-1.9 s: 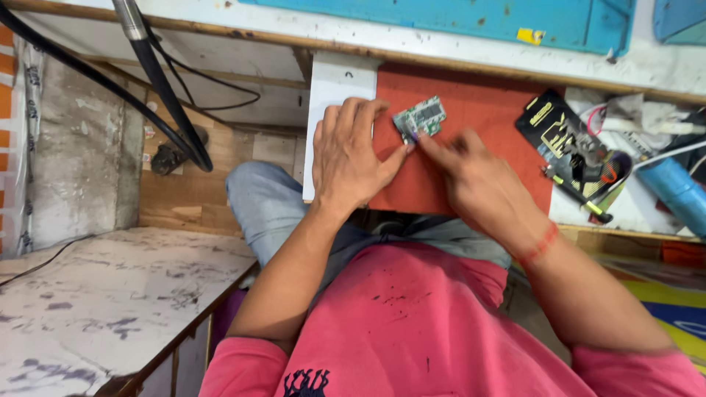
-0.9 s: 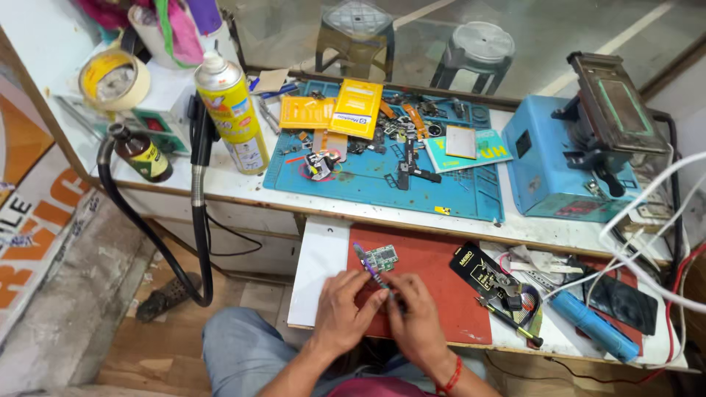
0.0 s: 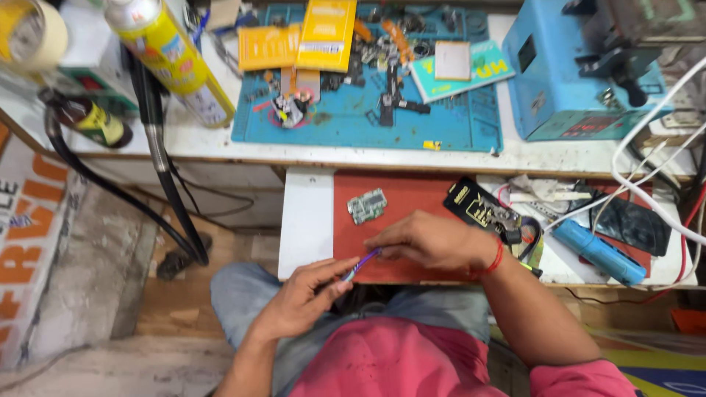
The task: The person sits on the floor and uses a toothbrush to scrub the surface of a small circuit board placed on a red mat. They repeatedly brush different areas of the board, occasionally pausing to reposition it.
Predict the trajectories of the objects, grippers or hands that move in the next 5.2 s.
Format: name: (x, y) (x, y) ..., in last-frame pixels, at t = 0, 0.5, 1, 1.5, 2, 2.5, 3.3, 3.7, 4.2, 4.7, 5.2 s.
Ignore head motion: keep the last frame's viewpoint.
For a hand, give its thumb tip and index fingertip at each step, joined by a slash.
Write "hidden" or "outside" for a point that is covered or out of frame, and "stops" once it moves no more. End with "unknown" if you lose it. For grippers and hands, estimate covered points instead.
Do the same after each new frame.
purple and white toothbrush: (353, 271) (323, 240) (346, 221) (348, 241) (360, 242) (347, 230) (363, 243) (342, 239) (351, 232) (343, 227) (347, 237)
small green circuit board: (367, 205) (359, 208) (356, 206) (359, 211) (354, 211) (358, 210) (355, 210) (355, 208) (356, 196) (354, 199) (354, 204)
left hand: (346, 283)/(357, 261) (316, 259)/(317, 240) (335, 252)/(335, 227) (338, 265)/(338, 238) (353, 271)/(350, 250) (340, 263)/(338, 241) (360, 263)/(355, 252) (334, 263)/(334, 244) (335, 254)/(339, 232) (334, 250)/(336, 232) (337, 266)/(336, 242)
right hand: (391, 253)/(368, 246) (372, 223)/(369, 188) (369, 226)/(374, 199) (379, 222)/(377, 199) (379, 217)/(376, 199) (383, 219)/(381, 203) (383, 215)/(377, 197) (382, 216)/(377, 195) (382, 208)/(372, 188) (370, 220)/(363, 191) (372, 217)/(363, 190)

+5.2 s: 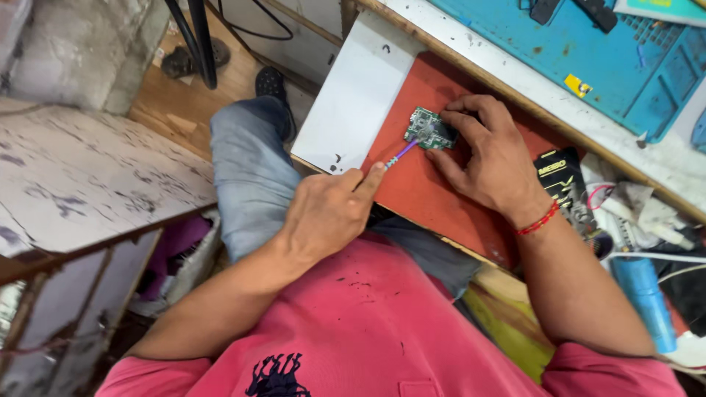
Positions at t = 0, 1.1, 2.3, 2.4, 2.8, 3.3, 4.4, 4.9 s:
purple and white toothbrush: (392, 162) (401, 170) (377, 160) (395, 174) (389, 149) (391, 169) (385, 145) (402, 160)
left hand: (363, 189)/(376, 162) (384, 196)/(389, 165) (364, 195)/(371, 167) (373, 198)/(381, 169) (370, 195)/(379, 165) (372, 192)/(377, 170) (370, 184)/(375, 160) (380, 193)/(391, 167)
right hand: (434, 154)/(445, 115) (441, 157)/(448, 125) (450, 150)/(446, 127) (448, 147)/(447, 122) (448, 151)/(448, 124) (446, 152)/(449, 127) (454, 151)/(455, 125) (456, 148)/(456, 123)

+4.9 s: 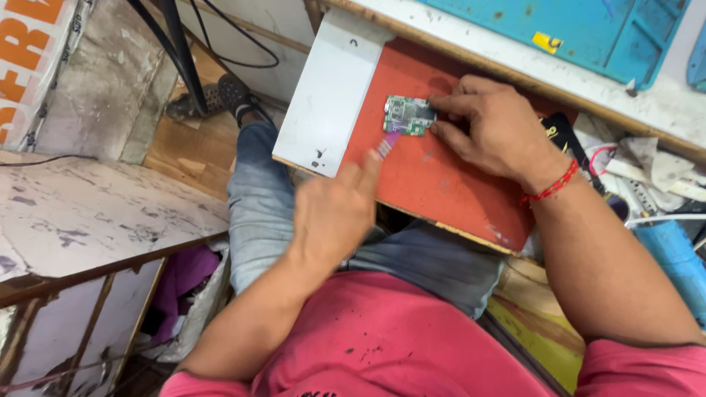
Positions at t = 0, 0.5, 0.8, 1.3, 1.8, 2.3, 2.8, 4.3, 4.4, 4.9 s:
purple and white toothbrush: (384, 148) (394, 150) (397, 145) (383, 149) (395, 164) (390, 167) (394, 151) (372, 148) (381, 147) (370, 148)
left hand: (367, 184)/(374, 157) (376, 196)/(380, 158) (379, 187)/(383, 151) (369, 191)/(372, 157) (376, 193)/(381, 160) (368, 199)/(375, 165) (370, 187)/(376, 154) (358, 189)/(362, 153) (369, 193)/(372, 158) (357, 195)/(359, 161)
right hand: (438, 129)/(433, 104) (433, 131)/(434, 104) (430, 126)/(434, 102) (432, 140)/(431, 113) (432, 134)/(432, 105) (427, 134)/(431, 103) stops

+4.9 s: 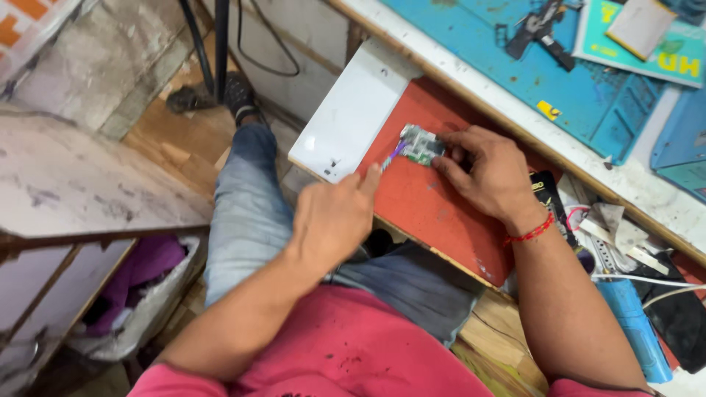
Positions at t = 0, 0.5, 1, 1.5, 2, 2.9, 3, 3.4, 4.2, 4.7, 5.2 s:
purple and white toothbrush: (386, 163) (381, 161) (382, 164) (386, 163) (401, 177) (382, 156) (392, 166) (385, 159) (392, 173) (396, 149) (395, 182)
left hand: (364, 204)/(373, 172) (361, 193)/(369, 167) (366, 194)/(375, 173) (366, 195)/(374, 171) (372, 196)/(383, 172) (364, 186)/(374, 161) (364, 191)/(376, 165) (356, 195)/(370, 162) (361, 198)/(373, 167) (368, 190)/(380, 156) (363, 211)/(382, 178)

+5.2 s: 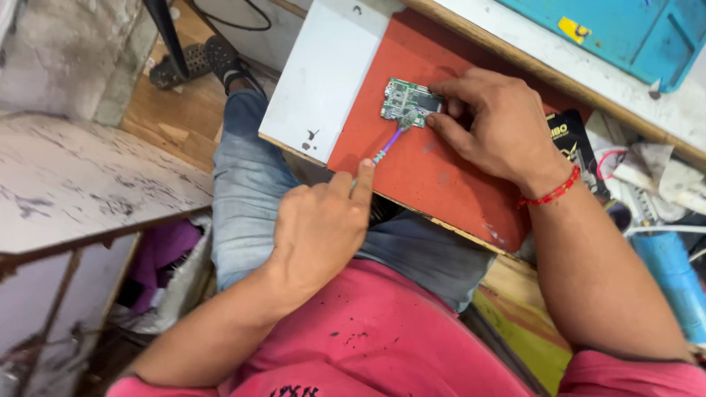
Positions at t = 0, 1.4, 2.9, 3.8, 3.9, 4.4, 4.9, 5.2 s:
purple and white toothbrush: (378, 157) (368, 132) (362, 147) (364, 185) (366, 170) (377, 162) (384, 158) (375, 158)
small green circuit board: (411, 104) (397, 110) (402, 119) (401, 121) (400, 116) (397, 121) (392, 116) (391, 115)
left hand: (350, 196)/(364, 155) (345, 177)/(355, 139) (347, 181)/(354, 152) (344, 220)/(351, 182) (344, 215)/(351, 180) (357, 198)/(362, 163) (357, 192)/(364, 154) (354, 201)/(360, 162)
right hand: (434, 123)/(433, 94) (424, 131)/(425, 108) (426, 132)/(425, 105) (427, 136)/(427, 107) (424, 137)/(425, 111) (422, 134)/(427, 106) (413, 134)/(428, 105) (419, 128)/(427, 108)

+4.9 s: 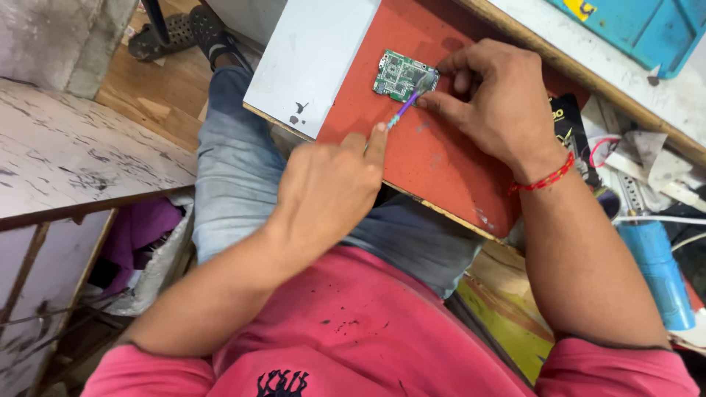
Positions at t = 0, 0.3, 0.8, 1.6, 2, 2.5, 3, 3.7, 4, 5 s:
purple and white toothbrush: (393, 121) (383, 120) (387, 115) (389, 132) (376, 124) (386, 144) (389, 124) (357, 94) (380, 123) (383, 129)
left hand: (360, 155)/(373, 115) (356, 165)/(367, 123) (369, 157)/(374, 119) (362, 168)/(372, 128) (357, 155)/(364, 124) (365, 175)/(375, 138) (358, 159)/(370, 124) (342, 142)/(351, 108) (352, 162)/(366, 125) (350, 169)/(368, 132)
right hand: (425, 100)/(445, 69) (432, 94)/(443, 73) (441, 100)/(442, 76) (446, 105)/(435, 71) (450, 96)/(448, 67) (433, 109)/(446, 68) (444, 100)/(452, 72) (439, 103)/(448, 76) (440, 103)/(449, 75) (433, 97)/(442, 69)

